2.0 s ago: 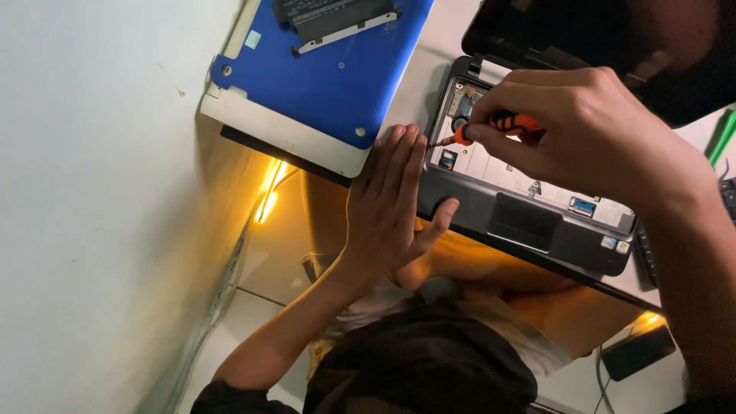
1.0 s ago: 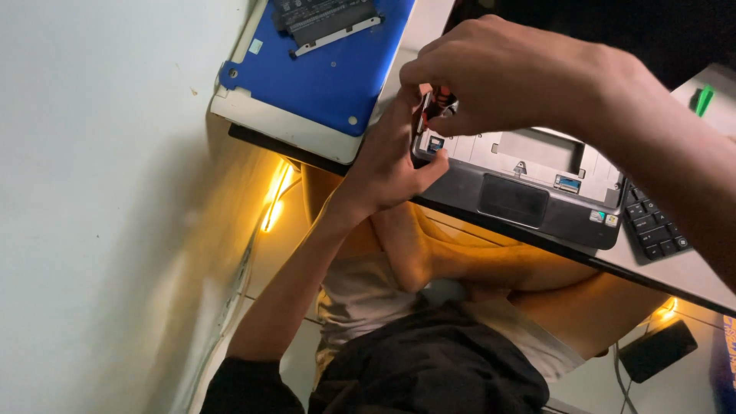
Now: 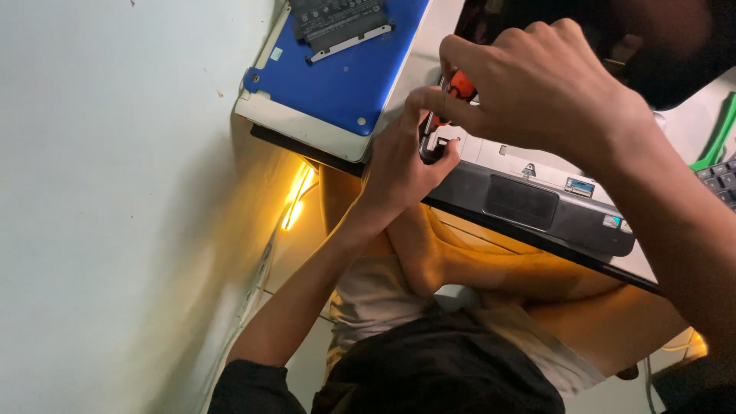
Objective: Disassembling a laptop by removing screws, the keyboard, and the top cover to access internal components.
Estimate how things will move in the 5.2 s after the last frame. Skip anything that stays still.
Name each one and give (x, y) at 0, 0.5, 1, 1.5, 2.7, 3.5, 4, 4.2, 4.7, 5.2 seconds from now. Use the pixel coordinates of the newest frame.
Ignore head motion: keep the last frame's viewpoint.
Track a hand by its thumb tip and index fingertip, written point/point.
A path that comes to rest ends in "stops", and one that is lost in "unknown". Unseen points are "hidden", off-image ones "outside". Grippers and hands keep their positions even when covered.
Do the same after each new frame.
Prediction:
orange and black screwdriver: (453, 94) (454, 94) (450, 85) (452, 85) (464, 76) (498, 85) (612, 82) (659, 113) (729, 173) outside
left hand: (454, 142)/(439, 97) (455, 142)/(443, 95) (456, 141)/(438, 100) (455, 136)/(436, 84) (444, 131)/(437, 99) (436, 118)/(433, 116) (448, 132)/(452, 123) (454, 144)/(451, 140) (563, 159)/(574, 158) (668, 142)/(675, 147)
right hand: (434, 93)/(468, 62) (428, 113)/(454, 60) (418, 90)/(461, 61) (425, 106)/(441, 53) (459, 74)/(474, 46) (500, 73)/(511, 56) (616, 68)/(637, 53) (658, 102)/(679, 89) (734, 153)/outside outside

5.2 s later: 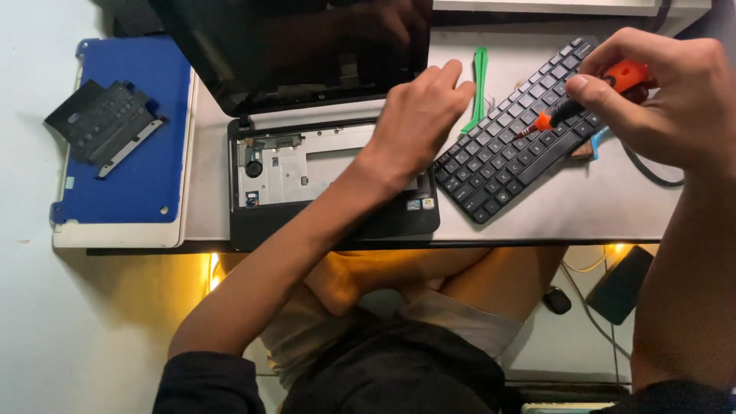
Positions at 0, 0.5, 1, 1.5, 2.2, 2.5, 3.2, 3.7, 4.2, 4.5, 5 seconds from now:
orange and black screwdriver: (582, 101) (534, 80) (605, 26) (483, 99) (435, 117) (400, 135) (454, 110) (448, 116) (436, 108) (424, 108) (415, 82)
left hand: (443, 97)/(447, 101) (360, 134)/(356, 132) (432, 98)/(441, 89) (350, 219)/(335, 158) (358, 216)/(341, 159) (362, 218)/(338, 161) (361, 214)/(340, 158) (361, 214)/(342, 158) (362, 208)/(342, 152) (364, 200)/(346, 146) (413, 139)/(407, 120)
right hand: (577, 83)/(592, 74) (542, 50)/(556, 45) (666, 7)/(631, 44) (487, 72)/(497, 74) (431, 104)/(440, 95) (395, 139)/(393, 123) (453, 98)/(460, 88) (447, 106)/(454, 101) (437, 95)/(439, 90) (424, 96)/(430, 88) (416, 98)/(422, 86)

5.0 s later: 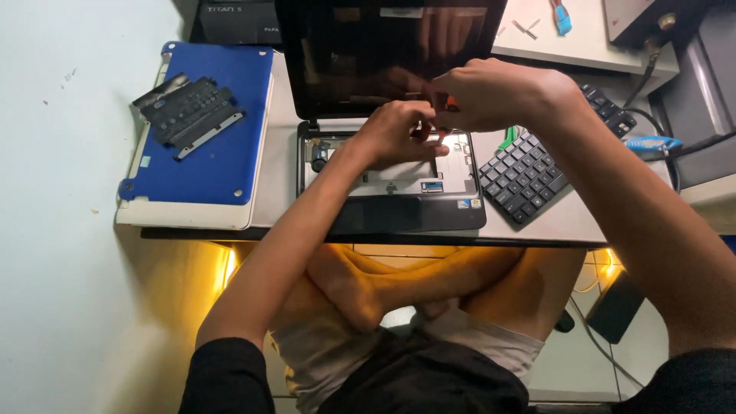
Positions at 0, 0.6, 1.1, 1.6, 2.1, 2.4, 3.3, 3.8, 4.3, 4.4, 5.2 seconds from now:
orange and black screwdriver: (446, 108) (445, 112) (447, 115) (454, 106) (448, 111) (445, 107) (470, 110) (595, 68) (528, 81) (492, 103) (340, 143)
left hand: (441, 155)/(436, 140) (424, 146)/(436, 136) (429, 139)/(429, 140) (430, 141)/(431, 138) (422, 132)/(434, 112) (411, 112)/(434, 90) (440, 149)/(432, 148) (486, 109)/(480, 116) (342, 165)/(342, 138) (341, 202)/(325, 166) (339, 215)/(294, 175)
right hand: (447, 120)/(450, 112) (434, 120)/(440, 93) (436, 116)/(456, 96) (443, 117)/(453, 89) (440, 126)/(449, 93) (433, 108)/(437, 84) (462, 115)/(470, 90) (614, 52)/(617, 50) (556, 84)/(549, 92) (493, 101)/(499, 80) (336, 145)/(340, 124)

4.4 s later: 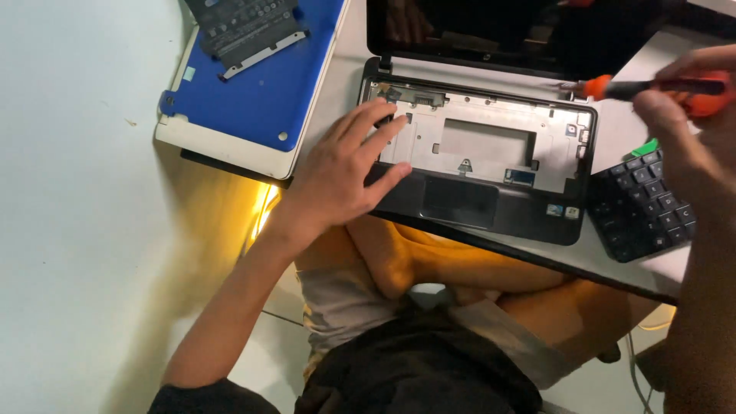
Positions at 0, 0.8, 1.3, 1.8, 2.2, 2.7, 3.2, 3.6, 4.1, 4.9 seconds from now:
orange and black screwdriver: (646, 91) (429, 94) (461, 104) (607, 109) (593, 131) (666, 92) (639, 122) (627, 119) (622, 123) (595, 141)
left hand: (407, 166)/(402, 118) (399, 179)/(362, 118) (394, 175)/(379, 138) (395, 185)/(405, 164) (407, 186)/(414, 138) (553, 216)/(521, 121) (456, 227)/(463, 157) (368, 241)/(363, 182) (397, 190)/(358, 115) (441, 231)/(429, 163)
right hand: (649, 88)/(676, 61) (423, 95)/(438, 69) (457, 103)/(466, 78) (613, 90)/(623, 76) (591, 120)/(611, 111) (687, 77)/(702, 78) (649, 104)/(667, 101) (621, 161)/(633, 121) (659, 119)/(644, 125) (603, 128)/(621, 125)

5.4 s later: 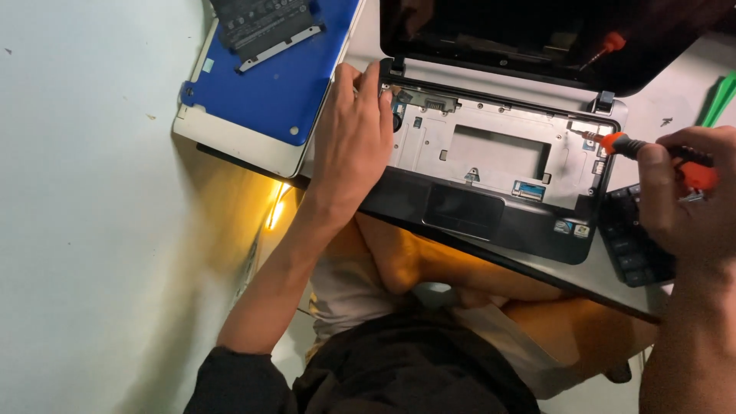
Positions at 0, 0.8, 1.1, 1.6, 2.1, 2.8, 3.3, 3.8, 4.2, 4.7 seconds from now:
orange and black screwdriver: (644, 153) (643, 159) (651, 160) (662, 159) (665, 161) (682, 153) (725, 163) (612, 185) (545, 238) (544, 238)
left hand: (387, 93)/(376, 66) (387, 72)/(380, 68) (378, 65)/(380, 64) (387, 76)/(392, 62) (404, 56)/(381, 63) (412, 40)/(385, 47) (416, 31)/(380, 46) (390, 80)/(380, 39) (369, 107)/(367, 70) (368, 149)/(359, 107)
right hand: (657, 136)/(672, 138) (651, 139)/(670, 144) (660, 139)/(680, 143) (676, 137)/(693, 141) (673, 138)/(694, 143) (708, 130)/(722, 134) outside (568, 187)/(592, 161) (507, 247)/(537, 197) (496, 240)/(528, 195)

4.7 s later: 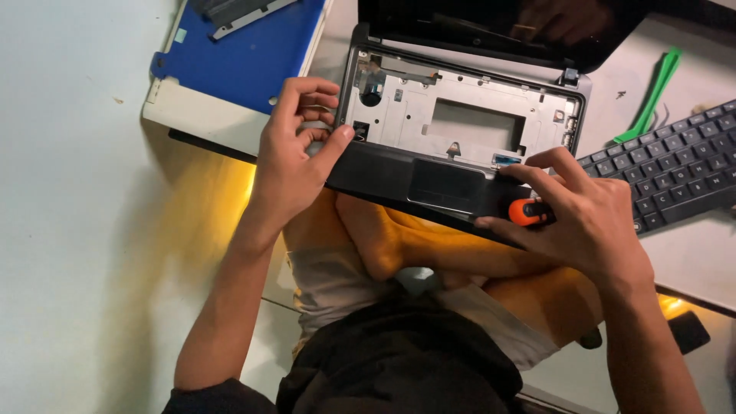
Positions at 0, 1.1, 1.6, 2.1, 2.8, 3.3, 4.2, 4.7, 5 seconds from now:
orange and black screwdriver: (531, 213) (527, 174) (527, 174) (542, 188) outside outside (727, 237) outside hidden
black and silver laptop top cover: (455, 143) (464, 144) (465, 142) (488, 138) outside outside outside outside outside
black laptop keyboard: (669, 170) (669, 170) (669, 170) (669, 170) (669, 170) (716, 181) (692, 197) stops
left hand: (349, 136)/(336, 92) (364, 171)/(336, 114) (367, 169)/(347, 120) (352, 172)/(347, 169) (459, 234)/(485, 175) (625, 236)/(652, 143) (515, 147)/(534, 124) (421, 127)/(420, 119) (397, 115)/(417, 120)
right hand: (485, 219)/(512, 172) (487, 235)/(534, 146) (484, 228)/(534, 144) (493, 229)/(540, 140) outside (683, 281)/outside (666, 210)/outside (696, 197)/outside (709, 169)/(710, 172)

